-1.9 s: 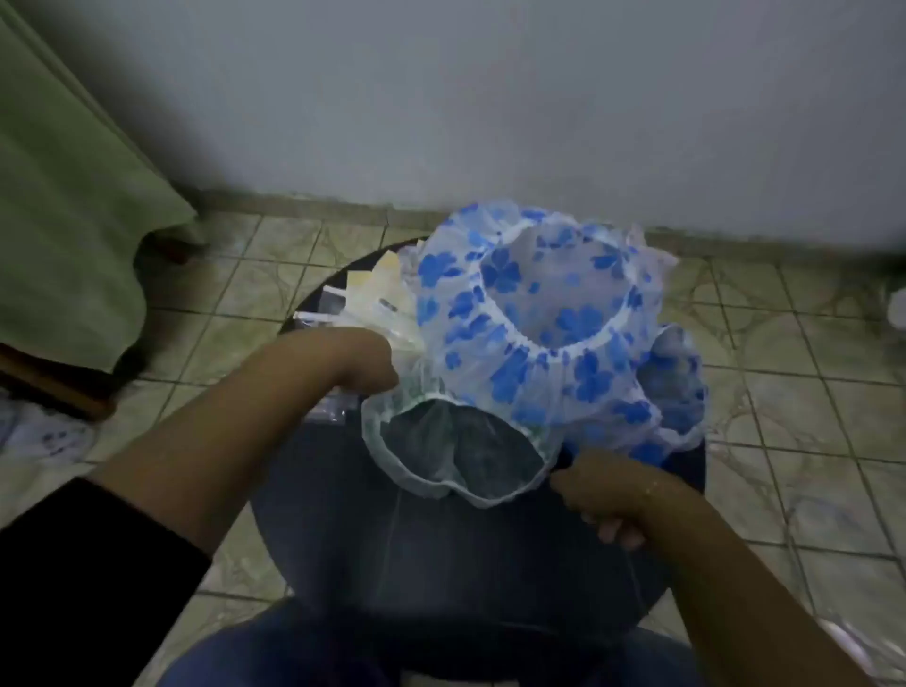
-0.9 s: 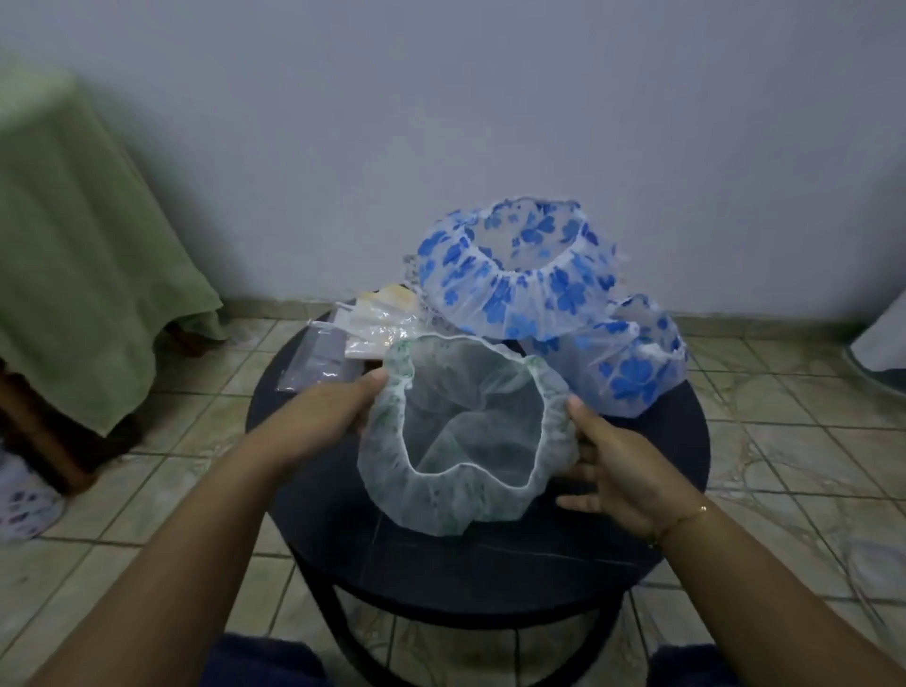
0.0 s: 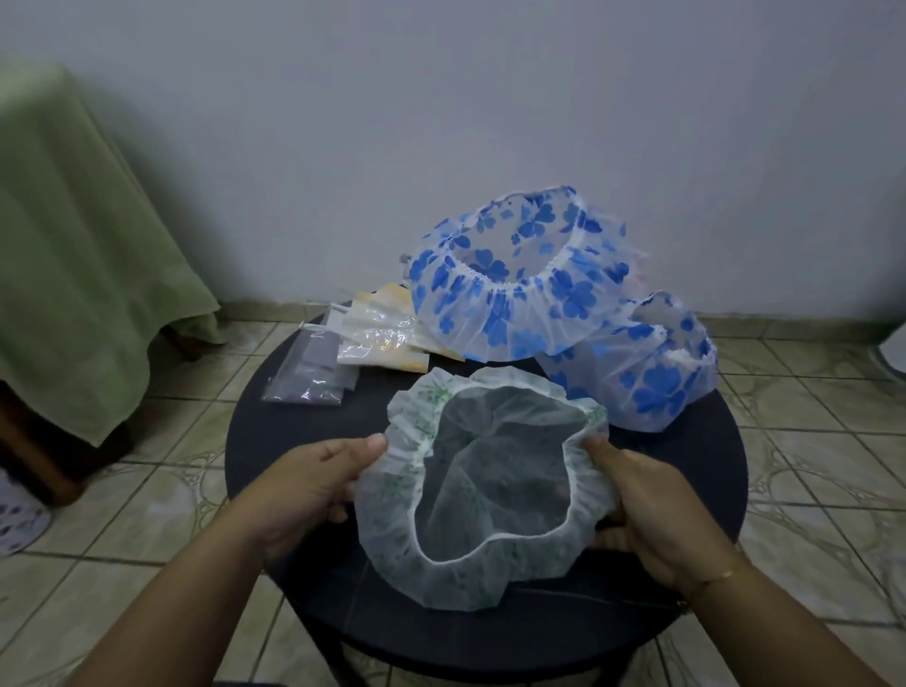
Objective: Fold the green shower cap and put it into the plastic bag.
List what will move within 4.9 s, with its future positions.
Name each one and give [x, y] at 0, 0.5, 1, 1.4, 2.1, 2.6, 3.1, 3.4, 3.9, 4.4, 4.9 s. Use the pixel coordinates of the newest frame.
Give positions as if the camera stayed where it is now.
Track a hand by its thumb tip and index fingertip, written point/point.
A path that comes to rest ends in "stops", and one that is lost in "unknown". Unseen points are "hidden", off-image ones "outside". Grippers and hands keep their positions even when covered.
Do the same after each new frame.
green patterned shower cap: [484, 486] [487, 487] [491, 504] [493, 520] [473, 550] [485, 546] [457, 534] [451, 550] [470, 575] [475, 578] [489, 571]
left hand: [398, 440]/[403, 466] [416, 461]/[413, 461] [362, 498]/[345, 497] [368, 459]/[376, 470] [431, 442]/[402, 470] [365, 457]/[354, 482] [332, 483]/[335, 469] [359, 470]/[380, 441] [405, 443]/[371, 429] [397, 437]/[379, 449] [380, 457]/[391, 453]
right hand: [581, 431]/[565, 461] [575, 438]/[575, 470] [614, 442]/[617, 476] [606, 439]/[589, 424] [584, 440]/[575, 441] [598, 466]/[601, 473] [597, 451]/[607, 480] [564, 472]/[584, 441] [565, 481]/[582, 468] [572, 482]/[584, 455] [588, 466]/[602, 446]

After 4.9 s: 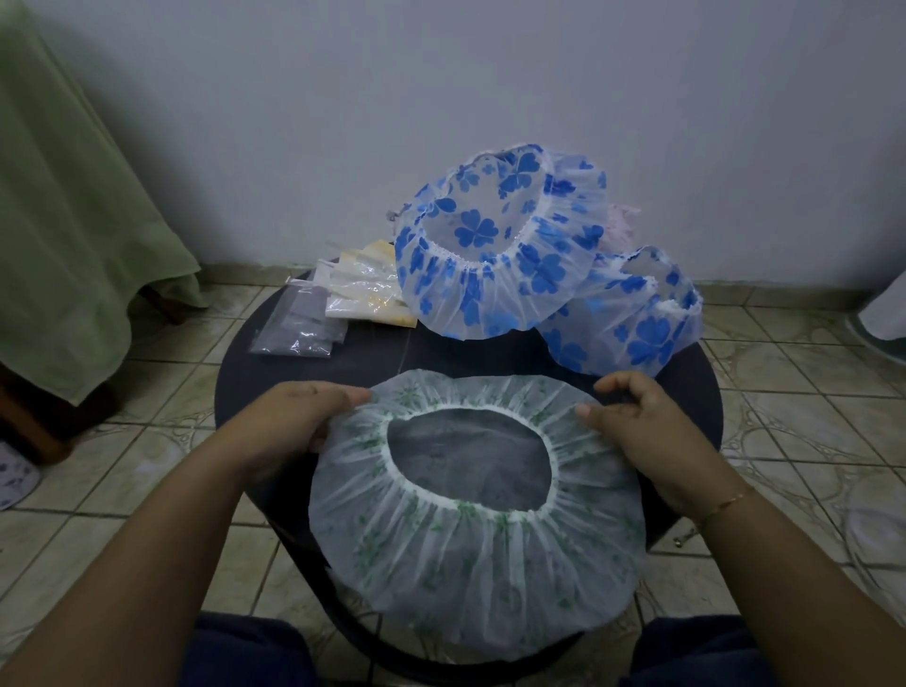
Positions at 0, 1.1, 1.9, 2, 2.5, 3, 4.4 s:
green patterned shower cap: [476, 507] [461, 490] [485, 535] [489, 533] [479, 524] [488, 536] [456, 540]
left hand: [370, 402]/[380, 399] [348, 438]/[365, 415] [422, 403]/[425, 383] [415, 397]/[392, 414] [403, 384]/[391, 406] [436, 388]/[437, 402] [401, 412]/[397, 421]
right hand: [572, 410]/[586, 392] [562, 434]/[558, 432] [536, 402]/[570, 443] [544, 399]/[558, 429] [561, 406]/[571, 425] [534, 394]/[540, 417] [565, 376]/[568, 420]

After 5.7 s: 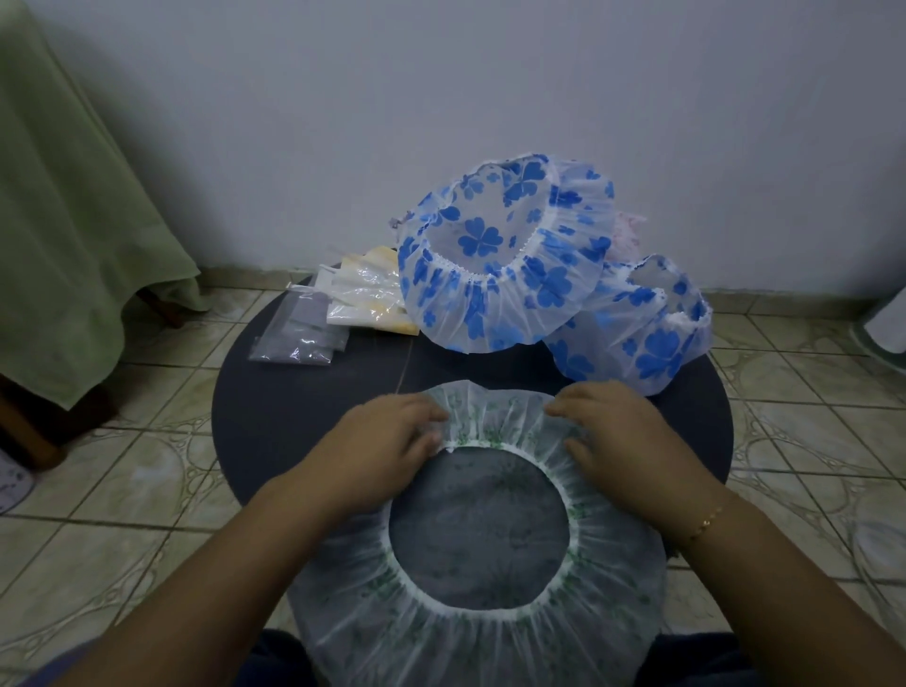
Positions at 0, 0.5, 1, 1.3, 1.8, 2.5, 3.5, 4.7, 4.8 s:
green patterned shower cap: [478, 538] [468, 521] [465, 533] [455, 500] [459, 491] [454, 491] [459, 458] [461, 457] [467, 453]
left hand: [440, 426]/[453, 404] [439, 429]/[448, 385] [411, 423]/[388, 419] [419, 445]/[403, 401] [408, 425]/[395, 387] [339, 485]/[378, 447] [337, 473]/[343, 504] [433, 462]/[437, 451] [458, 473]/[467, 455]
right hand: [557, 427]/[531, 390] [534, 448]/[524, 402] [533, 446]/[532, 418] [523, 457]/[520, 405] [535, 437]/[532, 404] [562, 477]/[540, 436] [589, 578]/[559, 497] [567, 425]/[570, 411] [530, 434]/[522, 416]

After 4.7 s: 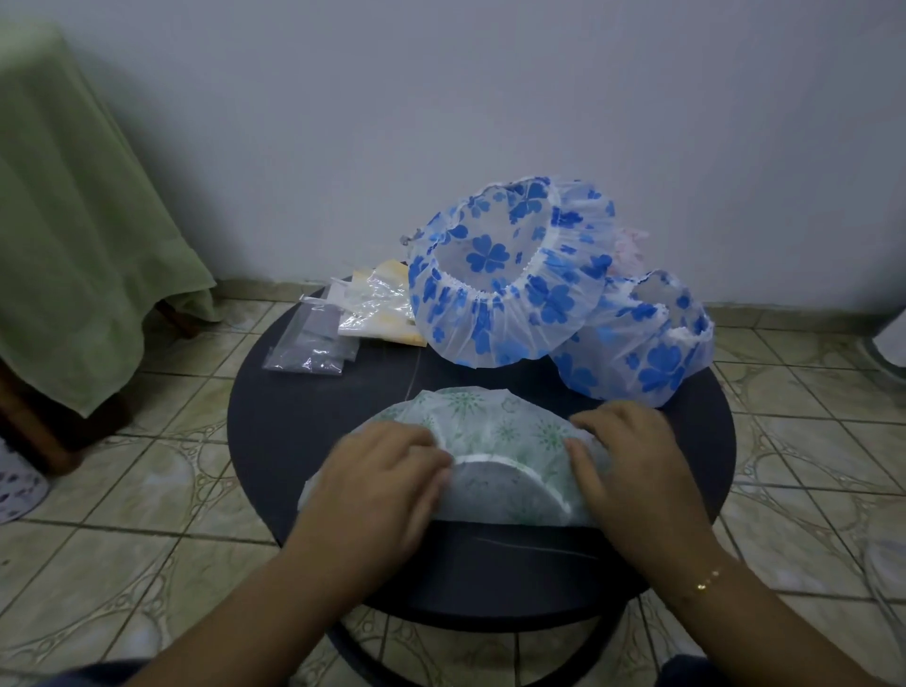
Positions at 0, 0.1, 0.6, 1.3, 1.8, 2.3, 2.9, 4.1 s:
green patterned shower cap: [467, 465] [474, 461] [479, 452] [476, 461] [491, 455] [483, 454] [489, 453] [419, 476]
left hand: [440, 468]/[445, 459] [464, 480]/[473, 463] [482, 475]/[471, 403] [449, 431]/[439, 377] [481, 463]/[486, 402] [472, 490]/[467, 404] [482, 467]/[480, 386] [355, 494]/[385, 464]
right hand: [570, 434]/[574, 421] [535, 442]/[527, 425] [498, 450]/[499, 401] [486, 449]/[491, 401] [515, 429]/[499, 392] [509, 459]/[512, 402] [513, 431]/[512, 383] [488, 434]/[495, 420]

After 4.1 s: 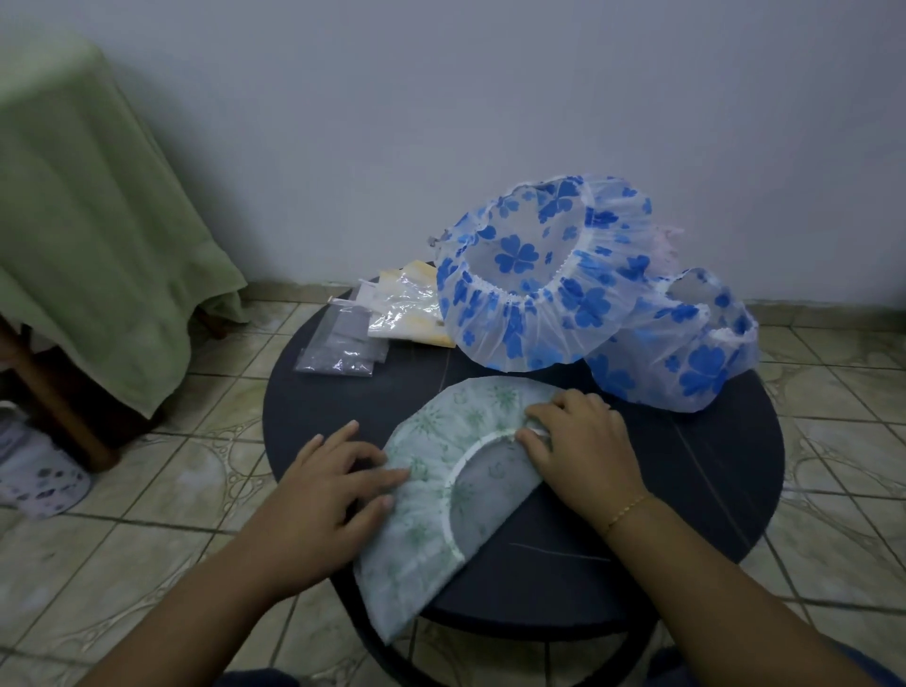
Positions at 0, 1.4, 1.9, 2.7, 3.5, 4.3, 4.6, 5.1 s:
green patterned shower cap: [453, 479] [506, 485] [497, 467] [494, 457] [498, 453] [497, 447] [494, 447] [497, 455]
left hand: [392, 497]/[419, 466] [532, 633]/[531, 584] [521, 546]/[528, 522] [510, 549]/[520, 541] [525, 532]/[508, 542] [514, 495]/[482, 512] [511, 499]/[463, 519] [472, 509]/[480, 486]
right hand: [521, 437]/[527, 423] [563, 622]/[547, 600] [570, 546]/[564, 523] [565, 574]/[548, 537] [561, 553]/[551, 530] [570, 509]/[549, 484] [545, 560]/[531, 523] [549, 566]/[532, 524]

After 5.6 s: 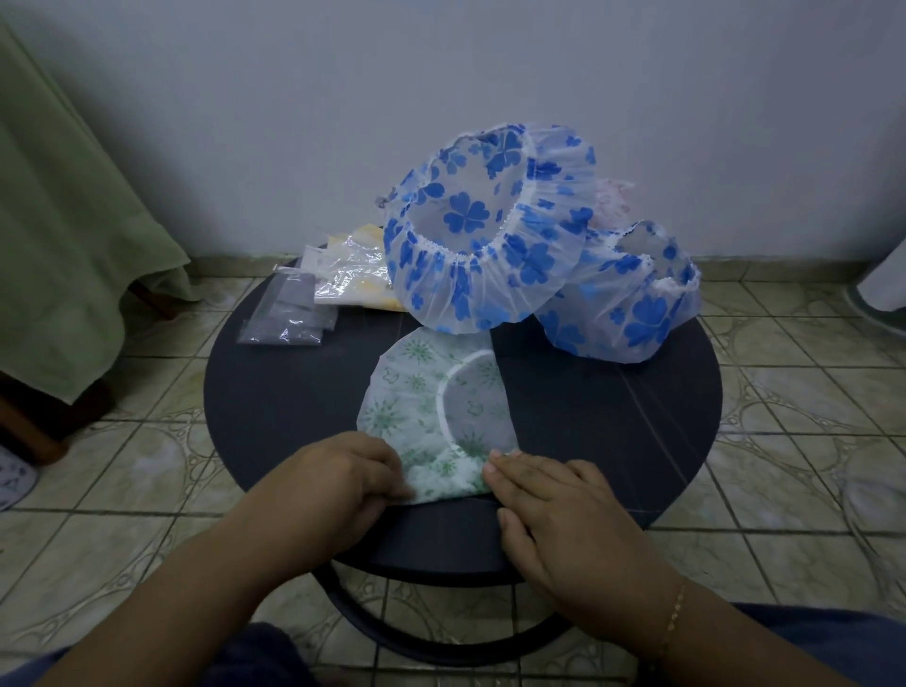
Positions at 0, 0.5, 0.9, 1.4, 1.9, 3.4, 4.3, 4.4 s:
green patterned shower cap: [440, 415] [441, 400] [445, 402] [439, 399] [442, 401] [460, 408] [467, 413] [469, 412]
left hand: [398, 500]/[418, 514] [454, 475]/[453, 474] [446, 439]/[442, 443] [447, 482]/[462, 460] [443, 497]/[443, 467] [477, 470]/[468, 427] [459, 420]/[447, 408] [453, 437]/[456, 423]
right hand: [500, 513]/[482, 481] [494, 480]/[476, 438] [500, 442]/[503, 432] [500, 485]/[473, 463] [513, 487]/[473, 420] [488, 460]/[473, 417] [497, 420]/[501, 400] [497, 424]/[490, 406]

